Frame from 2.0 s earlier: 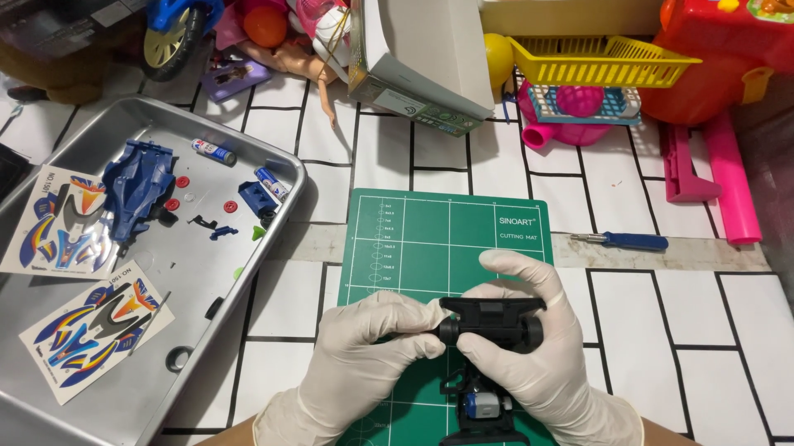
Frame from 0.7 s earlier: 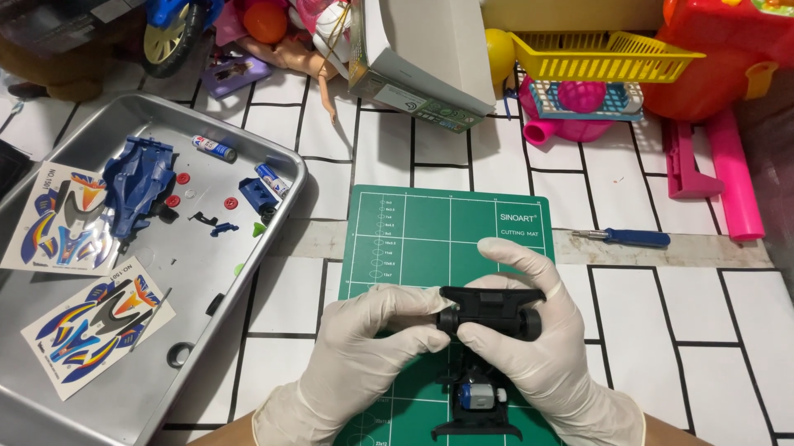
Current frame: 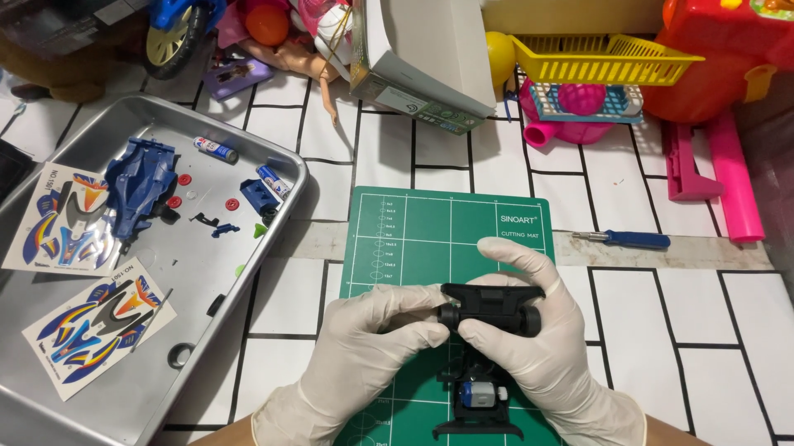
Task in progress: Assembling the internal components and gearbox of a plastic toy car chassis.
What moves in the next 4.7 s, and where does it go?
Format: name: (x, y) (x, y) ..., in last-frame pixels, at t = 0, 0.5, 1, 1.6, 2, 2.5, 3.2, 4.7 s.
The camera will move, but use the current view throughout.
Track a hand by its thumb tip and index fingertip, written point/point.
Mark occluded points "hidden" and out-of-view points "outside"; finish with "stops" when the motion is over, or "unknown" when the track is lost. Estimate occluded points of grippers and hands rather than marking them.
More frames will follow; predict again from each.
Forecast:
black toy car chassis: (484, 358) (483, 359) (485, 360) (488, 373) (488, 379) (464, 362) (445, 344) (452, 327)
left hand: (442, 333)/(442, 301) (441, 332)/(442, 302) (440, 338)/(436, 313) (447, 355)/(441, 328) (451, 359)/(442, 336) (444, 333)/(438, 310) (422, 308)/(414, 295) (435, 324)/(430, 264)
right hand: (462, 328)/(484, 248) (460, 329)/(484, 248) (458, 330)/(482, 245) (459, 346)/(487, 266) (460, 352)/(486, 270) (462, 331)/(473, 243) (464, 316)/(467, 258) (467, 304)/(481, 230)

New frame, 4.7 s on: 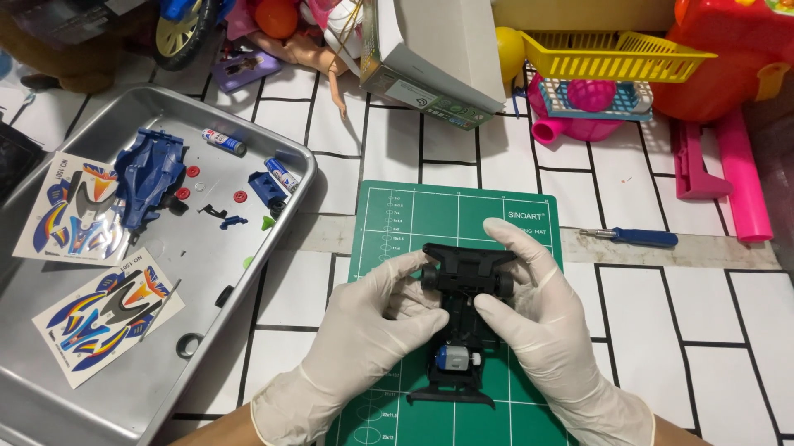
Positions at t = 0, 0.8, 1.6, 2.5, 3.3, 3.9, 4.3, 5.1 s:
thin metal axle rod: (160, 310) (160, 310) (160, 310) (167, 297) (345, 311) (517, 324) (533, 297) (523, 296)
small black wheel hub: (177, 207) (177, 207) (177, 207) (177, 207) (177, 207) (177, 207) (173, 209) (490, 295)
left hand: (443, 319)/(438, 259) (441, 310)/(432, 249) (416, 285)/(415, 249) (171, 312)/(170, 321) (415, 365)/(422, 335) (397, 247)/(397, 232) (179, 222)/(176, 211) (492, 318)/(498, 281)
right hand: (476, 299)/(490, 226) (491, 288)/(489, 237) (494, 283)/(490, 242) (509, 281)/(499, 250) (514, 341)/(502, 305) (529, 332)/(519, 327) (522, 313)/(508, 299) (535, 300)/(520, 304)

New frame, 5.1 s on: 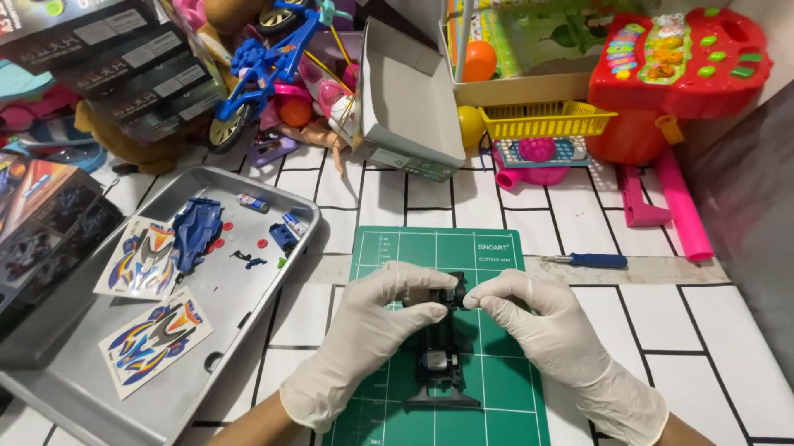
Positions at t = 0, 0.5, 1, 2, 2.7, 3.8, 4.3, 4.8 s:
thin metal axle rod: (470, 295) (451, 315) (450, 320) hidden hidden hidden hidden hidden
small black wheel hub: (447, 297) (433, 310) (438, 317) (445, 338) (445, 332) (444, 343) (444, 347) (448, 357)
left hand: (447, 313)/(448, 283) (438, 326)/(437, 291) (442, 333)/(442, 301) (445, 350)/(452, 314) (444, 347)/(450, 312) (455, 360)/(451, 318) (452, 371)/(452, 334) (454, 345)/(459, 361)
right hand: (481, 299)/(472, 305) (464, 320)/(450, 318) (462, 327)/(455, 322) (462, 338)/(460, 350) (484, 330)/(466, 323) (461, 342)/(454, 332) (479, 343)/(464, 340) (457, 346)/(450, 343)

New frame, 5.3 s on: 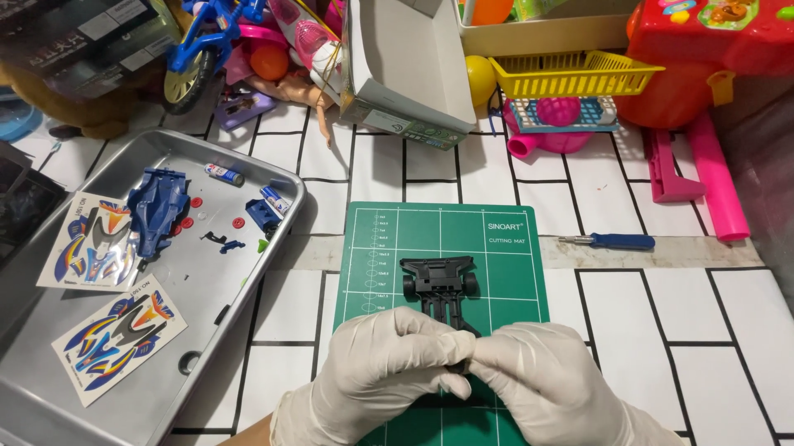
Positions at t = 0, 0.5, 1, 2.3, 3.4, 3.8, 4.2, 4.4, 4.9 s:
small black wheel hub: (458, 367) (460, 344) (461, 345) (471, 325) (474, 346) (476, 346) hidden hidden hidden
black rubber tire: (190, 362) (190, 362) (183, 360) (456, 318) (461, 346) stops
left hand: (473, 382)/(462, 346) (471, 384)/(463, 323) (175, 365)/(208, 352) (457, 335)/(457, 308) (471, 372)/(471, 322) (470, 372)/(466, 329) (471, 369)/(473, 324) (472, 372)/(468, 326) (468, 367)/(468, 325)
right hand: (473, 360)/(461, 348) (471, 347)/(470, 334) (474, 346)/(470, 334) (477, 331)/(476, 319) (488, 343)/(484, 335) (492, 340)/(497, 345) (493, 342)/(493, 341) (491, 344)/(488, 337) (490, 343)/(483, 338)

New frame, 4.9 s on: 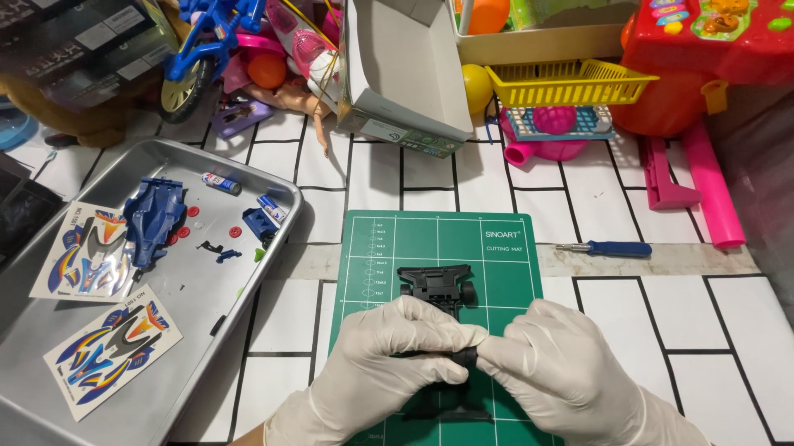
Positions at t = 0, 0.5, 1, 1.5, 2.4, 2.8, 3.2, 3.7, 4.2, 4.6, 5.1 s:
black rubber tire: (463, 358) (467, 352) (463, 351) (467, 358) (467, 362) (468, 363) (467, 362) (467, 361) (465, 374) (466, 376) (463, 383)
left hand: (466, 377)/(465, 335) (470, 384)/(470, 313) (470, 371)/(472, 336) (468, 380)/(473, 340) (470, 384)/(471, 345) (466, 385)/(472, 342) (468, 384)/(472, 338) (468, 384)/(472, 339) (469, 404)/(466, 354) (468, 401)/(470, 354) (468, 409)/(471, 362)
right hand: (487, 352)/(480, 348) (496, 352)/(488, 339) (489, 350)/(484, 341) (490, 359)/(482, 348) (490, 359)/(479, 351) (485, 357)/(477, 344) (487, 355)/(477, 348) (485, 354)/(487, 354) (487, 367)/(480, 360) (491, 369)/(481, 362) (482, 378)/(482, 378)

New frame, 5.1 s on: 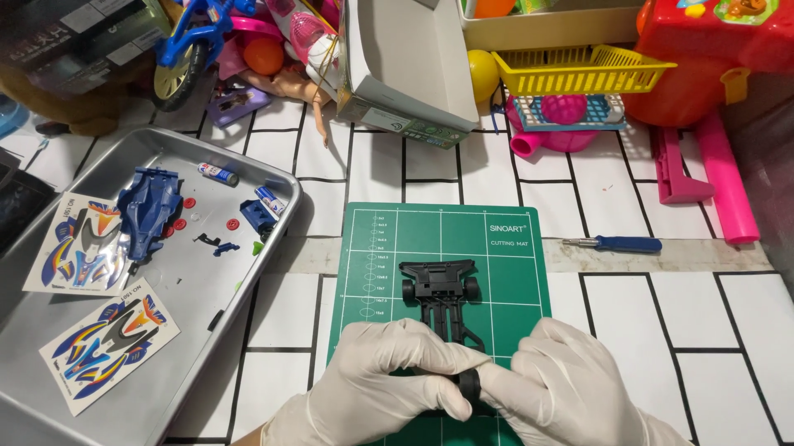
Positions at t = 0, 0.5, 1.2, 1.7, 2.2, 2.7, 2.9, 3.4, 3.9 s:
black rubber tire: (469, 384) (469, 386) (467, 384) (466, 377) (467, 371) (476, 347) (476, 350) (470, 360) (472, 357)
left hand: (474, 412)/(478, 363) (476, 412)/(469, 368) (471, 411)/(476, 367) (472, 404)/(474, 359) (473, 398)/(473, 356) (470, 374)/(477, 319) (466, 364)/(487, 325) (458, 377)/(471, 344) (469, 380)/(468, 314)
right hand: (489, 379)/(488, 378) (492, 376)/(483, 374) (495, 370)/(506, 392) (489, 369)/(493, 381) (485, 358)/(483, 364) (497, 344)/(485, 329) (498, 351)/(489, 336) (486, 352)/(490, 354) (487, 358)/(481, 341)

